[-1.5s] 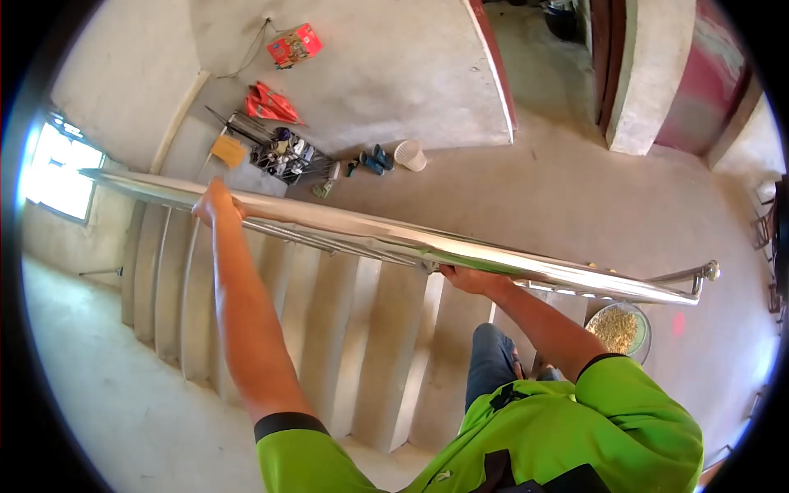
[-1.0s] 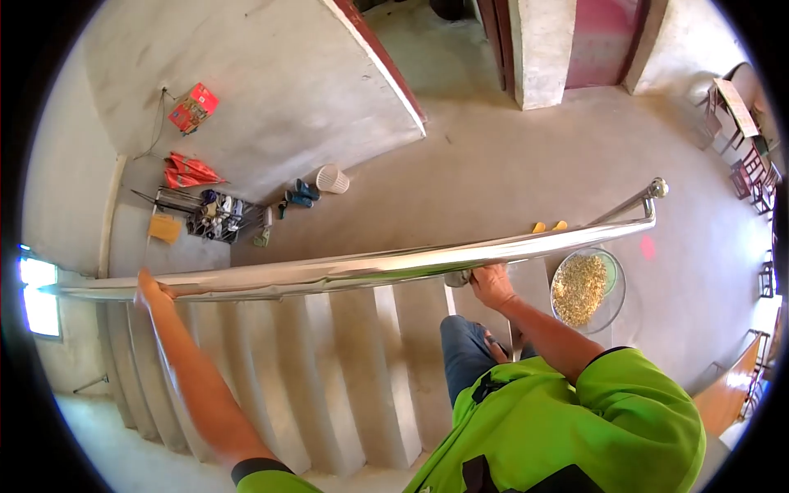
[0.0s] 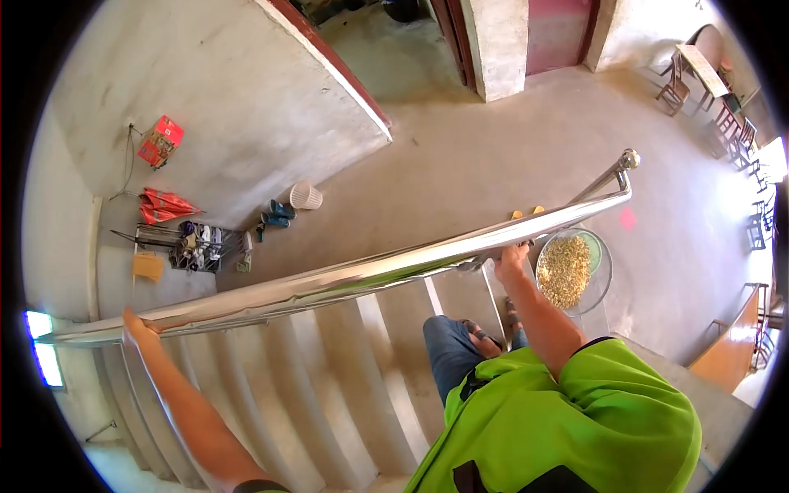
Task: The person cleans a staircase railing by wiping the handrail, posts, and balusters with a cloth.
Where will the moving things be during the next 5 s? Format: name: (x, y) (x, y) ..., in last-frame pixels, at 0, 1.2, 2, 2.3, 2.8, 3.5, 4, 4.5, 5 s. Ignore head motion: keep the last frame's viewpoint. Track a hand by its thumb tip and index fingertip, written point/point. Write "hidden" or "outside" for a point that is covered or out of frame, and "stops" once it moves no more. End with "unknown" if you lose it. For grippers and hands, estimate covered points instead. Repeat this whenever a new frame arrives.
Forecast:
gray cleaning cloth: (483, 259) (378, 324) (514, 235) (439, 260) (511, 215) (435, 273) (311, 289) (449, 265) (256, 276)
right hand: (511, 235)/(519, 232) (387, 339)/(385, 333) (524, 215)/(515, 207) (452, 244)/(438, 234) (516, 213)/(518, 208) (430, 232)/(432, 227) (305, 280)/(305, 271) (450, 273)/(441, 235) (234, 247)/(230, 222)

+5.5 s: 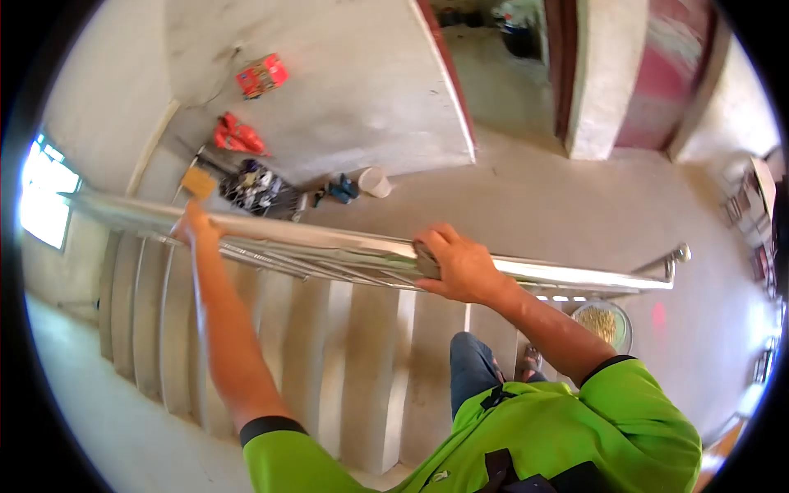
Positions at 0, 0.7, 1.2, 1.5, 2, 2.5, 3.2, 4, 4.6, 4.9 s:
gray cleaning cloth: (427, 260) (528, 265) (642, 273) (528, 261) (293, 261) (415, 249) (519, 210) (571, 162) (415, 259) (383, 253)
left hand: (193, 195)/(194, 215) (190, 193)/(191, 214) (193, 197)/(185, 213) (196, 199)/(190, 216) (190, 209)/(176, 238) (195, 201)/(188, 224) (193, 200)/(188, 221) (193, 198)/(191, 219) (193, 195)/(188, 221) (193, 202)/(181, 230)
right hand: (423, 281)/(421, 239) (520, 269)/(527, 259) (630, 263)/(630, 266) (536, 254)/(538, 252) (238, 248)/(221, 216) (419, 233)/(427, 214) (543, 186)/(528, 166) (581, 101)/(569, 99) (443, 290)/(441, 241) (392, 271)/(389, 219)

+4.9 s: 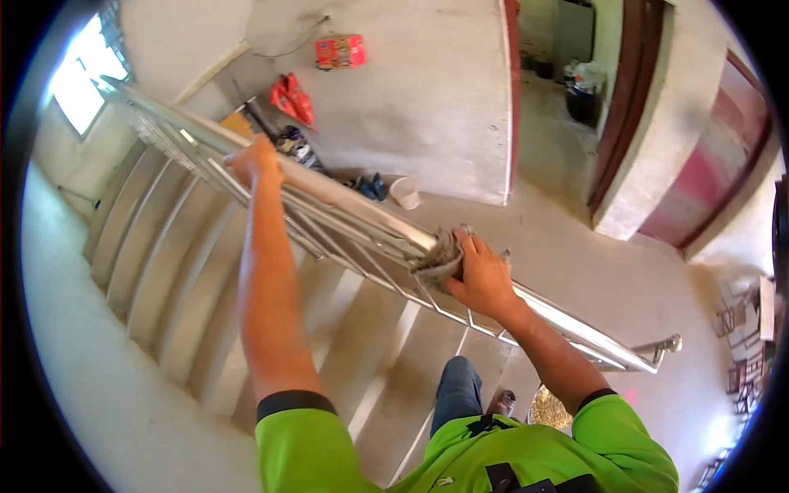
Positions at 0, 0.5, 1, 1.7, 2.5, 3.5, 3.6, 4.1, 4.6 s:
gray cleaning cloth: (443, 259) (487, 291) (457, 280) (593, 337) (523, 302) (515, 290) (530, 294) (633, 368) (600, 360)
left hand: (260, 138)/(231, 161) (258, 144)/(228, 164) (270, 152)/(262, 151) (251, 130)/(247, 148) (254, 128)/(243, 149) (252, 131)/(249, 147) (252, 131)/(248, 147) (249, 133)/(244, 150) (241, 134)/(238, 146)
right hand: (445, 278)/(458, 230) (499, 308)/(498, 267) (458, 287)/(464, 254) (596, 349)/(607, 326) (535, 319)/(543, 285) (522, 311)/(525, 283) (542, 314)/(545, 296) (638, 376)/(635, 374) (590, 345)/(591, 334)

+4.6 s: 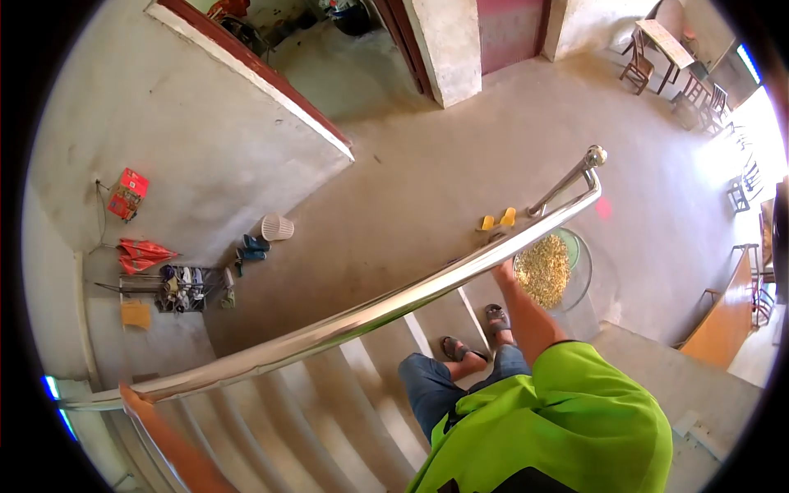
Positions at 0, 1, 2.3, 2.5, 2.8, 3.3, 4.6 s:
gray cleaning cloth: (518, 258) (414, 310) (525, 238) (540, 224) (550, 215) (552, 217) (597, 364)
left hand: (119, 378)/(126, 383) (123, 373)/(130, 383) (115, 365)/(129, 374) (117, 363)/(131, 374) (118, 357)/(133, 371) (126, 345)/(142, 362) (436, 265)/(393, 284)
right hand: (500, 244)/(495, 228) (408, 307)/(404, 303) (501, 256)/(503, 247) (520, 231)/(523, 226) (532, 218)/(535, 214) (528, 231)/(531, 228) (605, 374)/(597, 380)

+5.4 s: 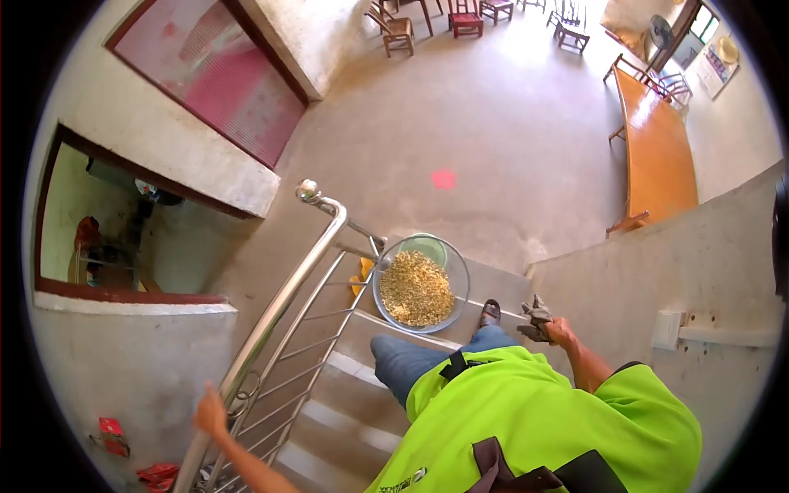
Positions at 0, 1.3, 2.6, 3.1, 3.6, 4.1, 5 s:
gray cleaning cloth: (536, 319) (536, 194) (374, 139) (279, 188) (309, 178) (310, 186) (312, 190)
left hand: (212, 380)/(218, 398) (248, 307)/(252, 320) (286, 267)/(275, 274) (329, 214)/(330, 235) (329, 170)/(343, 187) (308, 170)/(321, 178) (322, 181)/(328, 184)
right hand: (544, 321)/(544, 329) (541, 193)/(542, 200) (376, 132)/(377, 136) (281, 177)/(282, 181) (305, 174)/(304, 179) (304, 183)/(305, 196) (267, 335)/(267, 346)

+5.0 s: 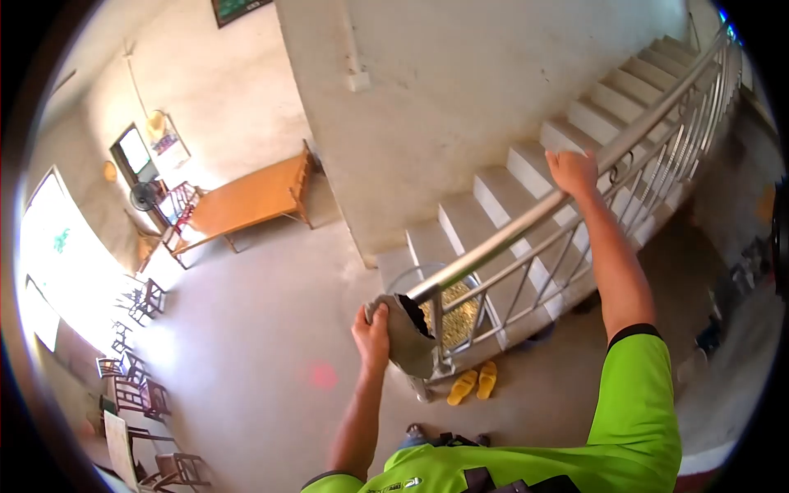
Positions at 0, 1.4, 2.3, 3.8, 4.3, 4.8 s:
gray cleaning cloth: (404, 333) (421, 335) (369, 343) (385, 350) (348, 335) (403, 299)
left hand: (381, 306)/(381, 306) (411, 316)/(405, 306) (321, 364)/(329, 361) (358, 354)/(355, 340) (329, 327)/(329, 314) (399, 306)/(394, 306)
right hand: (549, 154)/(564, 167) (552, 162)/(562, 173) (553, 158)/(562, 168) (552, 156)/(562, 169) (554, 159)/(562, 171) (557, 170)/(566, 173)

